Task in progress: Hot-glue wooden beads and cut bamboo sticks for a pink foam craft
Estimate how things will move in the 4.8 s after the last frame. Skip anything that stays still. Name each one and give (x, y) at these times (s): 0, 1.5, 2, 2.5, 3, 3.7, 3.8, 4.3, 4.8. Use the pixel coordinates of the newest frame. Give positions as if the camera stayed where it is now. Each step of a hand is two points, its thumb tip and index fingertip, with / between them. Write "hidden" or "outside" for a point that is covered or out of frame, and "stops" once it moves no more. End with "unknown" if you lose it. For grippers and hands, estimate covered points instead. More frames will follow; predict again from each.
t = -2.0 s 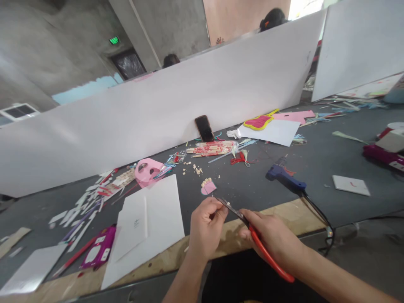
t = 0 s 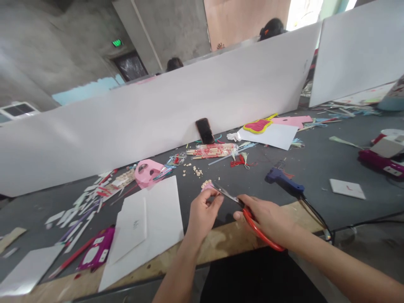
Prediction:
scissors with red and yellow handles: (243, 206) (248, 216) (247, 215) (247, 216) (245, 214) (253, 185) stops
left hand: (223, 195)/(223, 198) (229, 204)/(233, 208) (226, 203)/(230, 204) (228, 204)/(232, 208) (230, 201)/(233, 207) (198, 181)/(200, 180) (197, 183)/(199, 182) stops
right hand: (236, 212)/(238, 205) (242, 234)/(239, 203) (242, 220)/(239, 206) (240, 227)/(238, 205) (237, 216)/(241, 222) (258, 193)/(253, 182) (263, 189)/(254, 180) (247, 152)/(249, 148) (244, 156)/(247, 153)

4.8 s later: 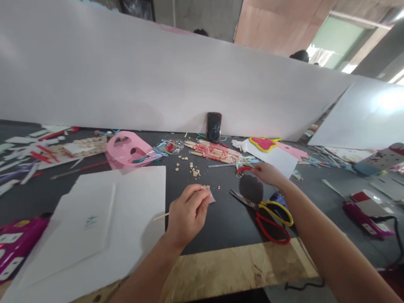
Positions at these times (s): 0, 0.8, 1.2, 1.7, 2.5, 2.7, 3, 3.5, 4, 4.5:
thin bamboo stick: (179, 210) (174, 208) (172, 209) (190, 228) (238, 275) (245, 272) (248, 256) (259, 282) (255, 291) (236, 266)
red ribbon scrap: (245, 169) (252, 164) stops
left hand: (206, 197)/(209, 195) (201, 192)/(204, 188) (200, 191)/(203, 188) (206, 197)/(208, 194) (262, 265)/(271, 257) (272, 266)/(279, 258) (264, 251)/(264, 260) (264, 271)/(276, 263) (271, 277)/(280, 276) (250, 251)/(249, 256)
right hand: (250, 172)/(252, 170) (231, 178)/(231, 174) (224, 181)/(224, 183) (293, 207)/(278, 195) outside/(325, 231) outside/(313, 236) (384, 287)/(311, 233) (347, 267)/(296, 230) (340, 267)/(294, 233) (330, 264)/(284, 234)

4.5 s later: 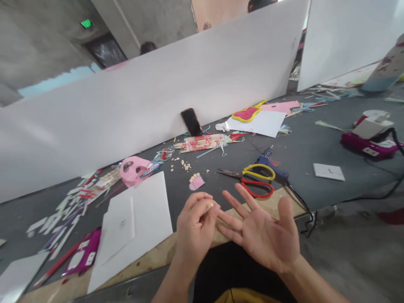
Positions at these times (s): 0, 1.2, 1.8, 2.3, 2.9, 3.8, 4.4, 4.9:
scissors with red and yellow handles: (242, 177) (242, 177) (242, 177) (242, 177) (242, 177) (242, 177) (264, 181) (235, 222)
thin bamboo stick: (202, 217) (175, 230) (213, 253) (208, 240) (301, 149) (192, 210) (189, 215) (194, 216)
left hand: (212, 204)/(216, 209) (182, 195)/(189, 205) (206, 204)/(221, 203) (193, 199)/(208, 193) (181, 202)/(216, 191) (198, 213)/(197, 201) (193, 208)/(198, 205) (203, 207)/(207, 209)
right hand: (287, 194)/(241, 184) (262, 198)/(242, 202) (220, 214)/(222, 183) (215, 246)/(219, 253) (286, 180)/(273, 190) (251, 184)/(244, 175) (254, 203)/(255, 172) (234, 248)/(227, 212)

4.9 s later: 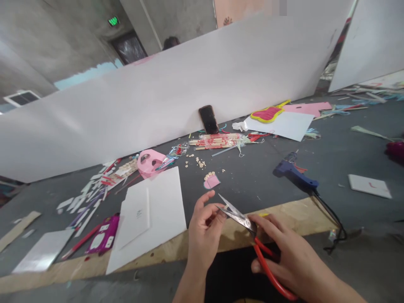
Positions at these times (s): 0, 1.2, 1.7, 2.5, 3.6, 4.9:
scissors with red and yellow handles: (254, 229) (254, 234) (256, 232) (259, 237) (260, 238) (259, 233)
thin bamboo stick: (213, 218) (215, 223) (216, 226) (218, 227) (219, 227) (219, 224)
left hand: (223, 209)/(226, 213) (225, 212)/(229, 219) (227, 214)/(231, 217) (231, 216)/(234, 222) stops
right hand: (253, 257)/(247, 218) (252, 248)/(242, 218) (250, 274)/(247, 219) (253, 251)/(247, 224) (252, 250)/(249, 225) (251, 243)/(248, 217)

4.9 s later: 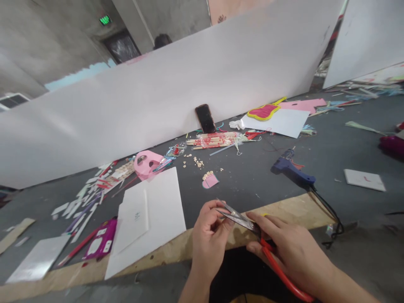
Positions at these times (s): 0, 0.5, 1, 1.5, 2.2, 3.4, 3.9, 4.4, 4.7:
left hand: (231, 215)/(233, 218) (233, 218)/(236, 221) (230, 213)/(232, 224) (230, 212)/(233, 217) (233, 215)/(236, 221) (233, 215)/(237, 221) (232, 212)/(234, 220) (233, 212)/(237, 225) (235, 213)/(240, 222)
right hand: (250, 241)/(247, 215) (248, 256)/(246, 218) (248, 242)/(245, 228) (249, 248)/(248, 210) (251, 242)/(265, 236) (253, 240)/(266, 233) (252, 240)/(268, 240) (252, 246)/(272, 236) (253, 240)/(271, 237)

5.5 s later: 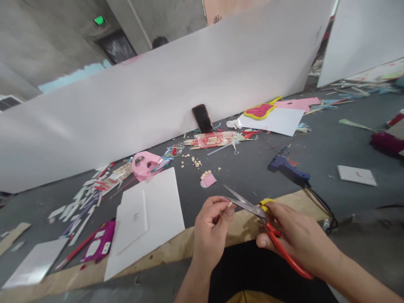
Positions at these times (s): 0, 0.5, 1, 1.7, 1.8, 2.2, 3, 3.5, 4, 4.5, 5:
scissors with red and yellow handles: (265, 216) (260, 221) (261, 225) (260, 220) (260, 222) (258, 223) (259, 218) (255, 220) (255, 217) (254, 204) (251, 203)
thin bamboo stick: (219, 216) (221, 218) (223, 221) (221, 221) (221, 222) (222, 218) (221, 219) (221, 214) (222, 210) (219, 205) (217, 197)
left hand: (231, 206)/(236, 211) (233, 207)/(239, 215) (233, 209)/(239, 216) (234, 212)/(236, 213) (234, 212)/(237, 213) (233, 208)/(235, 214) (233, 209)/(237, 215) (231, 203)/(235, 210) (230, 200)/(233, 202) (227, 195)/(229, 205) (229, 189)/(229, 199)
right hand: (255, 230)/(271, 226) (250, 237)/(267, 229) (251, 232)/(267, 233) (250, 239)/(264, 226) (249, 237)/(263, 227) (250, 224)/(260, 228) (248, 229)/(258, 217) (247, 220)/(258, 226) (243, 218)/(261, 233) (250, 217)/(254, 206) (244, 210)/(262, 221)

